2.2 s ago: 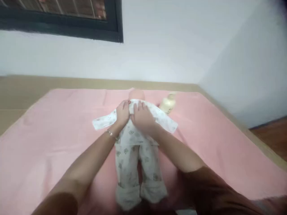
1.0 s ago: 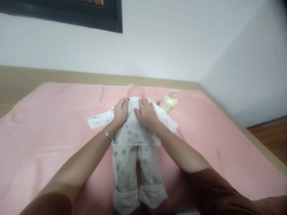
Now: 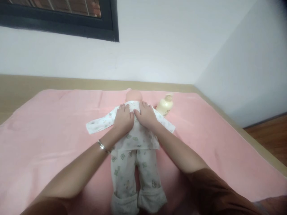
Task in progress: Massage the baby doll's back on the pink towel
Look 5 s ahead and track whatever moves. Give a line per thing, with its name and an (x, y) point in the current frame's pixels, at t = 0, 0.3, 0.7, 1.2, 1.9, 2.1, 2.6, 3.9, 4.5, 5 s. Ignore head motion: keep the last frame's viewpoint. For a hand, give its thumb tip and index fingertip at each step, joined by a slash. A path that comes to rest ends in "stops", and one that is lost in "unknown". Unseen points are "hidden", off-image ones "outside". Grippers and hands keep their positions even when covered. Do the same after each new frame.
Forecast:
left hand: (131, 112)/(128, 106) (130, 110)/(129, 110) (132, 113)/(132, 109) (133, 114)/(133, 107) (130, 110)/(130, 107) (131, 112)/(132, 107) (132, 113)/(131, 110) (130, 111)/(132, 108) (134, 118)/(136, 114) (133, 115)/(133, 108)
right hand: (136, 109)/(140, 103) (133, 114)/(137, 107) (136, 110)/(142, 108) (137, 109)/(139, 106) (136, 111)/(136, 104) (136, 110)/(136, 105) (137, 109)/(138, 109) (134, 113)/(136, 105) (140, 107)/(142, 106) (136, 111)/(137, 107)

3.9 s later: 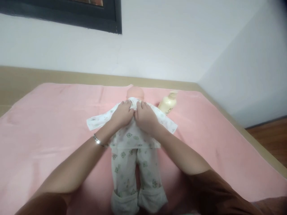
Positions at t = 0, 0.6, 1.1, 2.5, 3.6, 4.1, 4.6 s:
baby doll in white patterned pajamas: (135, 137) (135, 138) (135, 138) (137, 137) (137, 136) (146, 135) (146, 135)
left hand: (132, 108)/(133, 104) (136, 115)/(138, 111) (134, 113)/(135, 106) (127, 106)/(129, 102) (128, 106)/(129, 102) unknown
right hand: (135, 111)/(137, 102) (141, 104)/(143, 104) (138, 109)/(138, 104) (134, 110)/(132, 102) (133, 111)/(133, 101) (178, 101)/(168, 88) (172, 82)/(171, 73)

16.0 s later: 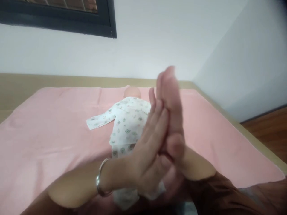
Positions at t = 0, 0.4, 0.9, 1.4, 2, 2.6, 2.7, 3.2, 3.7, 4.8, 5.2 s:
baby doll in white patterned pajamas: (130, 133) (133, 134) (136, 135) (135, 135) stops

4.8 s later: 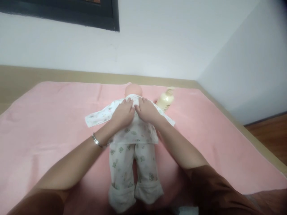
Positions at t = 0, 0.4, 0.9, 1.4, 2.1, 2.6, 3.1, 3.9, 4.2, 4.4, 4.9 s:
left hand: (132, 109)/(133, 102) (129, 106)/(130, 101) (128, 103)/(131, 101) (129, 104)/(133, 103) (132, 109)/(130, 103) (129, 106)/(128, 101) (127, 105)/(131, 99) (127, 105)/(131, 101) (127, 105)/(130, 100) (127, 105)/(129, 99) (129, 100)/(130, 95)
right hand: (135, 106)/(139, 99) (133, 107)/(136, 99) (130, 112)/(130, 103) (133, 106)/(137, 99) (138, 101)/(141, 98) (135, 104)/(136, 97) (131, 113)/(127, 104) (130, 108)/(126, 99) (130, 110)/(127, 102) (133, 106)/(130, 97) (149, 109)/(140, 95)

